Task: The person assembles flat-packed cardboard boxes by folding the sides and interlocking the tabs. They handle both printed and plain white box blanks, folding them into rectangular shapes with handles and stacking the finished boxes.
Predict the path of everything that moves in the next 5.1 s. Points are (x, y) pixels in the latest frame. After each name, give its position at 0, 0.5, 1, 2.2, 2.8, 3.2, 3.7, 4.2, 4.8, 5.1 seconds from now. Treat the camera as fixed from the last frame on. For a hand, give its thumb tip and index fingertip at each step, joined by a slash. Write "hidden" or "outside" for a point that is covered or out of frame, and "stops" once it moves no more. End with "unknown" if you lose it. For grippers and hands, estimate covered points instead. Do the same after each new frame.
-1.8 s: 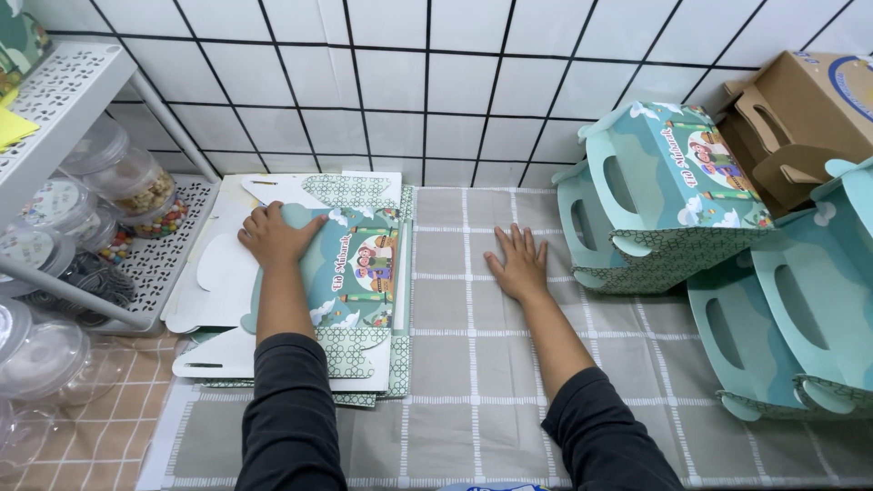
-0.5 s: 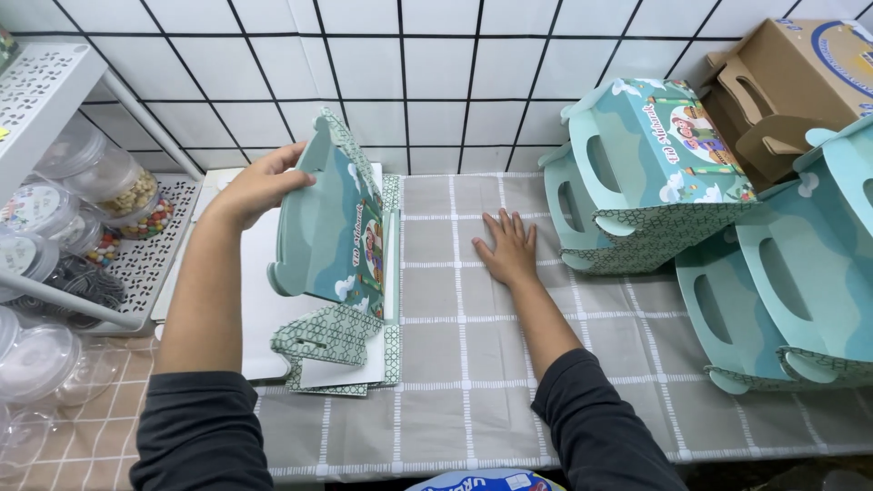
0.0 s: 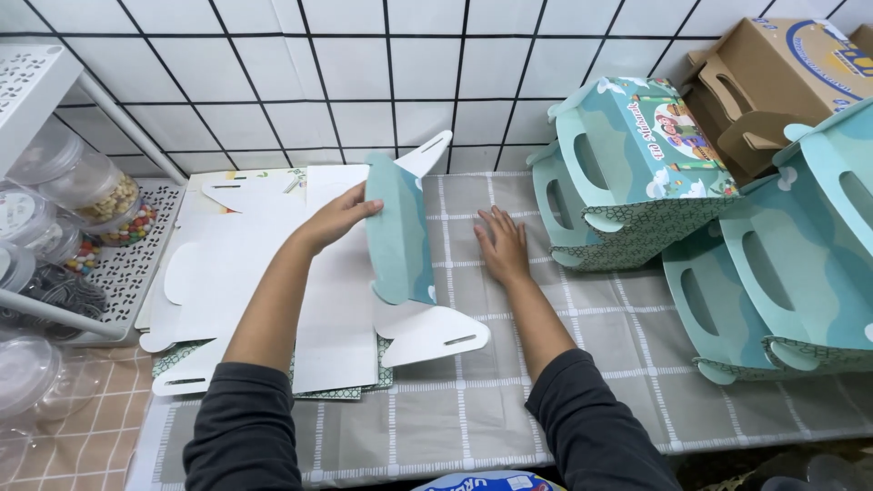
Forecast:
teal Eid Mubarak box blank with white inside: (338, 280) (340, 280) (343, 278) (345, 277) (344, 278) (346, 277) (329, 270) (307, 273) (292, 274) (291, 272)
teal Eid Mubarak box blank with white inside: (398, 239) hidden hidden hidden (411, 268) stops
left hand: (384, 201)/(373, 183) (371, 228)/(347, 204) (375, 215)/(343, 194) (351, 210)/(335, 198) (341, 209)/(322, 197) (337, 200)/(322, 194) (201, 172)/(269, 178) (269, 217)/(235, 197) (391, 227)/(352, 198) (377, 220)/(349, 197)
right hand: (477, 226)/(479, 212) (486, 224)/(489, 212) (476, 234)/(490, 218) (476, 237)/(482, 238) (490, 240)/(482, 246) (490, 228)/(460, 234) (384, 336)/(365, 288) (369, 347)/(359, 303) (376, 329)/(374, 280) (406, 279)/(418, 246)

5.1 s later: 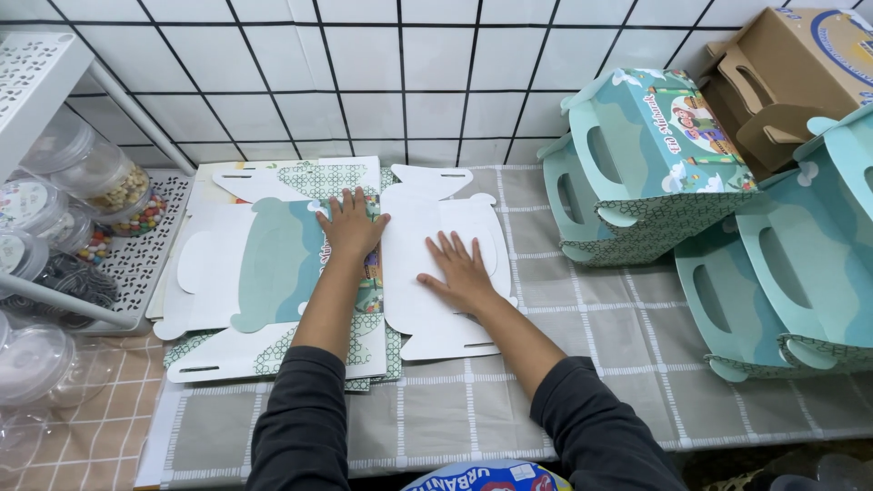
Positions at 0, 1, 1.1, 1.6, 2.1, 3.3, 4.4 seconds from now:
teal Eid Mubarak box blank with white inside: (300, 266) (300, 271) (287, 273) (275, 260) (407, 273) (527, 205) (597, 190)
teal Eid Mubarak box blank with white inside: (416, 259) (416, 259) (416, 259) (416, 259) (416, 259) (416, 259) (357, 268)
left hand: (386, 214)/(358, 191) (370, 217)/(374, 186) (358, 220)/(357, 185) (347, 209)/(344, 182) (473, 216)/(484, 169) (388, 217)/(365, 198) (511, 313)/(518, 294)
right hand: (415, 274)/(427, 241) (437, 256)/(452, 232) (437, 256)/(452, 233) (439, 255)/(453, 232) (482, 229)/(459, 227) (597, 198)/(606, 174) (633, 207)/(654, 176)

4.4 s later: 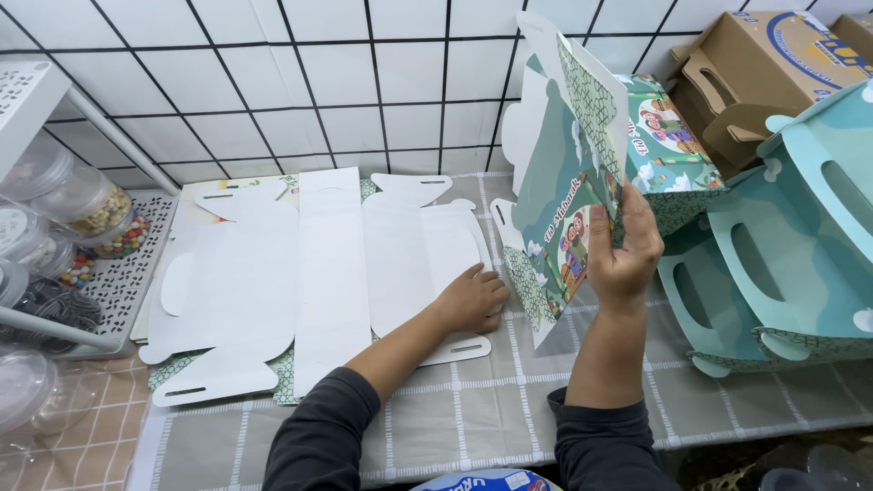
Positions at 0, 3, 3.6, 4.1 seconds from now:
teal Eid Mubarak box blank with white inside: (566, 191) (465, 239) (440, 271) (438, 274)
teal Eid Mubarak box blank with white inside: (331, 280) (279, 281) stops
right hand: (601, 207)/(620, 176) (420, 291)/(404, 262) (444, 267)/(452, 240) (439, 264)/(455, 236)

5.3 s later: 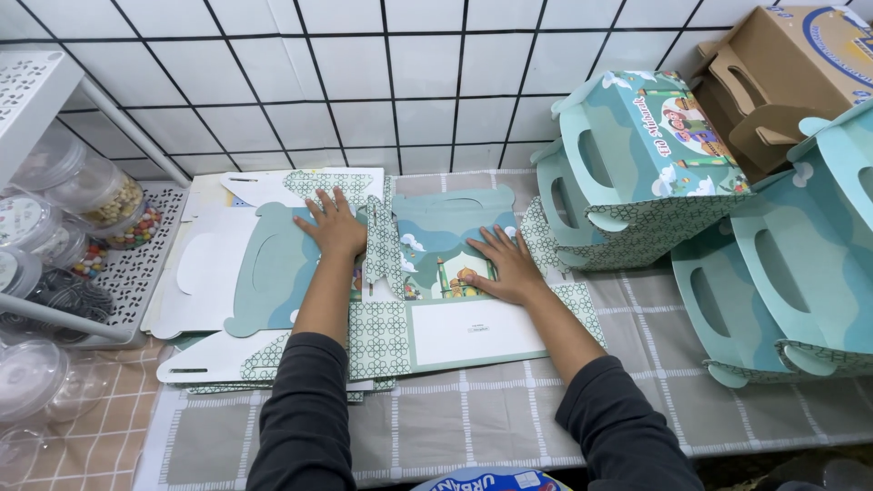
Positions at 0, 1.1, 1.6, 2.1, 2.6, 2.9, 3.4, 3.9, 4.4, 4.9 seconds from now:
teal Eid Mubarak box blank with white inside: (457, 280) (463, 278) (427, 257) (393, 245) (478, 300) (488, 303) (490, 305) (497, 309) (507, 308) (475, 292)
left hand: (365, 219)/(334, 191) (391, 225)/(386, 231) (332, 195)/(345, 197) (301, 255)/(331, 265) (487, 348)/(506, 315) (376, 263)/(341, 230) (376, 255)/(360, 219) (398, 242)/(395, 201) (423, 252)/(422, 207) (352, 221)/(350, 168)
right hand: (460, 277)/(466, 242) (479, 262)/(478, 246) (473, 262)/(470, 241) (444, 276)/(445, 232) (607, 199)/(564, 163) (534, 236)/(544, 192) (532, 240)/(550, 188) (540, 239)/(555, 186) (567, 253)/(564, 214) (576, 249)/(571, 218)

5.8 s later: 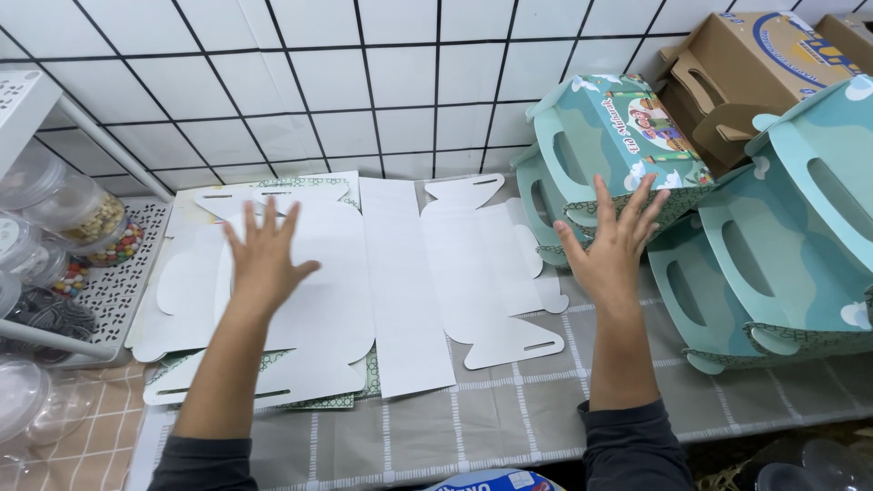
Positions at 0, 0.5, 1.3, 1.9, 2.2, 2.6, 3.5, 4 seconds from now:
left hand: (314, 265)/(294, 207) (426, 295)/(408, 255) (423, 277)/(406, 251) (339, 231)/(354, 224) (325, 228)/(348, 220) (319, 229)/(345, 219) stops
right hand: (558, 221)/(598, 176) (449, 275)/(452, 245) (433, 304)/(441, 279) (447, 293)/(447, 294) (447, 294)/(452, 302) (450, 293)/(468, 312) stops

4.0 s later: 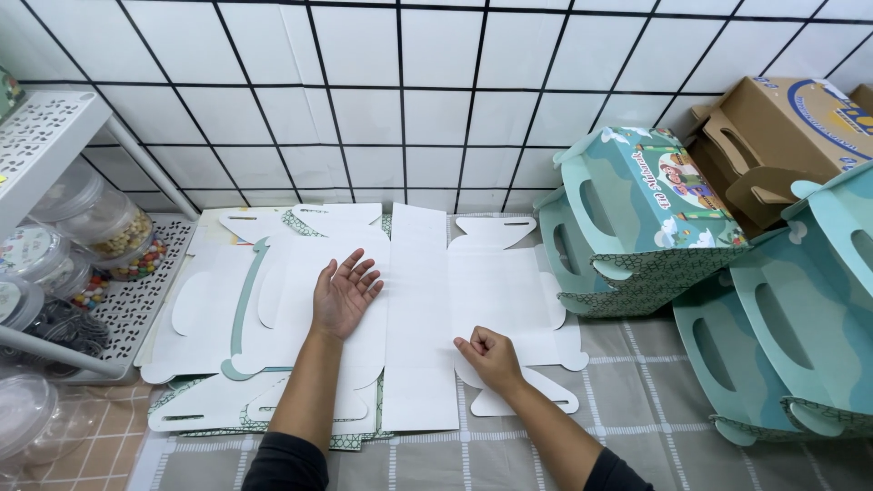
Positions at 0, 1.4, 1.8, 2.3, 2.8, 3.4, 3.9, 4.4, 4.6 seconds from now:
right hand: (459, 340)/(480, 357) (463, 343)/(486, 362) (450, 347)/(454, 338) (448, 351)/(448, 345) (447, 350)/(446, 345) (446, 350)/(446, 345) (447, 351)/(447, 345) (444, 351)/(445, 344) (442, 341)/(443, 334)

